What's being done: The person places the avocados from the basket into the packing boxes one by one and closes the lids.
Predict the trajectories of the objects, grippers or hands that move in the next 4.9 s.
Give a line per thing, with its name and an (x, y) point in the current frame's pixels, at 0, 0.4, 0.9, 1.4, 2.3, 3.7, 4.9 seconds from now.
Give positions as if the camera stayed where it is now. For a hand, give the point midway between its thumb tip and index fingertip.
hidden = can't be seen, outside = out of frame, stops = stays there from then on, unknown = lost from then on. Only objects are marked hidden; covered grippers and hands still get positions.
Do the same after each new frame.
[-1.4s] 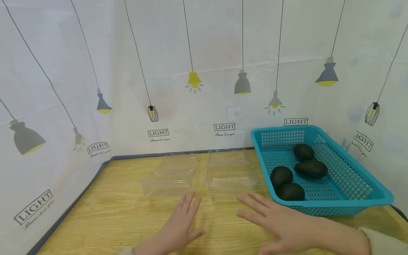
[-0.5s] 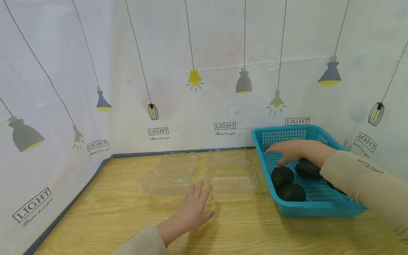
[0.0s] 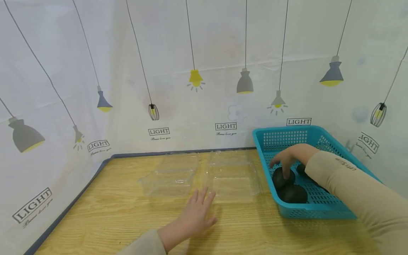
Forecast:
dark avocado: (283, 178) (284, 177) (285, 176) (284, 153) (231, 159) (223, 185) (224, 184)
dark avocado: (302, 170) (302, 170) (302, 170) (302, 170) (302, 170) (302, 170) (313, 171)
right hand: (274, 172) (275, 178) (276, 175) (273, 149) (225, 154) (213, 176) (302, 159)

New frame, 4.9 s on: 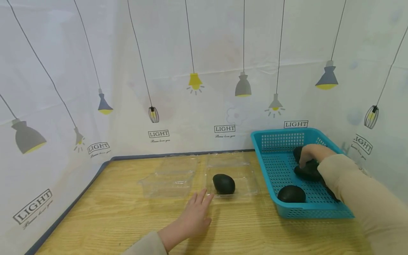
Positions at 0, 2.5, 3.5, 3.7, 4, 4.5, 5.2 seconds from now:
dark avocado: (309, 171) (308, 142) (253, 140) (245, 147) (235, 161) (234, 172) (235, 183)
right hand: (299, 161) (297, 137) (248, 136) (241, 143) (231, 158) (229, 167) (228, 175)

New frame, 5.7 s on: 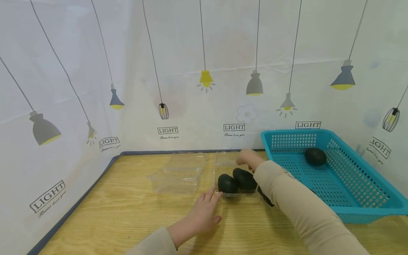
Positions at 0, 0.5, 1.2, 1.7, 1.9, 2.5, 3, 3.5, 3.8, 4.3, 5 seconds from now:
left hand: (222, 202) (221, 201) (221, 200) (220, 200) (220, 199) (221, 197) (221, 197) (220, 197) (219, 197) (214, 192) (210, 187)
right hand: (237, 162) (244, 150) (254, 145) (253, 144) (252, 145) (250, 143) (255, 134) (258, 136) (259, 149) (259, 173) (262, 186)

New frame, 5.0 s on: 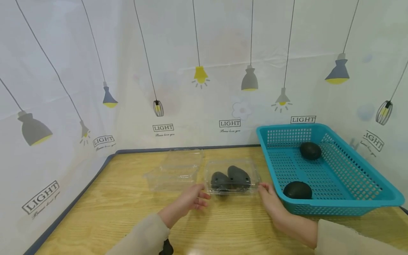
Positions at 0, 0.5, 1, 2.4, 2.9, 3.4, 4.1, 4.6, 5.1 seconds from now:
dark avocado: (220, 182) (220, 182) (220, 182) (220, 182) (221, 176) (221, 163) (222, 151) (221, 153) (220, 155)
dark avocado: (239, 178) (239, 178) (239, 178) (239, 178) (239, 174) (237, 163) (236, 151) stops
clear plastic clamshell box: (232, 178) (233, 178) (232, 177) (232, 177) (233, 174) (231, 163) (230, 152) stops
left hand: (205, 183) (211, 189) (212, 190) (232, 186) (231, 182) (229, 168) (228, 155) (219, 149) (163, 156)
right hand: (257, 182) (258, 181) (257, 180) (256, 187) (266, 186) (266, 187) (266, 187) (266, 188) (265, 182)

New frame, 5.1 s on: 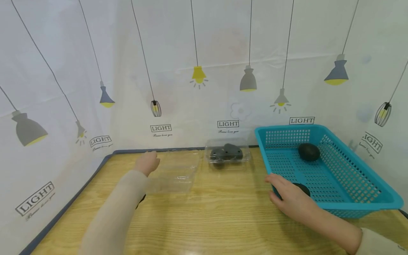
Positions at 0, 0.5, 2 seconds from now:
clear plastic clamshell box: (173, 173) (174, 179) (211, 212)
left hand: (161, 157) (156, 171) (188, 199)

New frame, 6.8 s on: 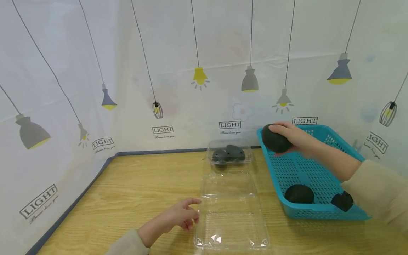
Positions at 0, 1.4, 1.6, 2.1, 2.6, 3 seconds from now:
dark avocado: (277, 139) (218, 228) (217, 229) (218, 228) (224, 216) (224, 216)
right hand: (266, 127) (213, 211) (211, 215) (212, 211) (239, 152) (281, 172)

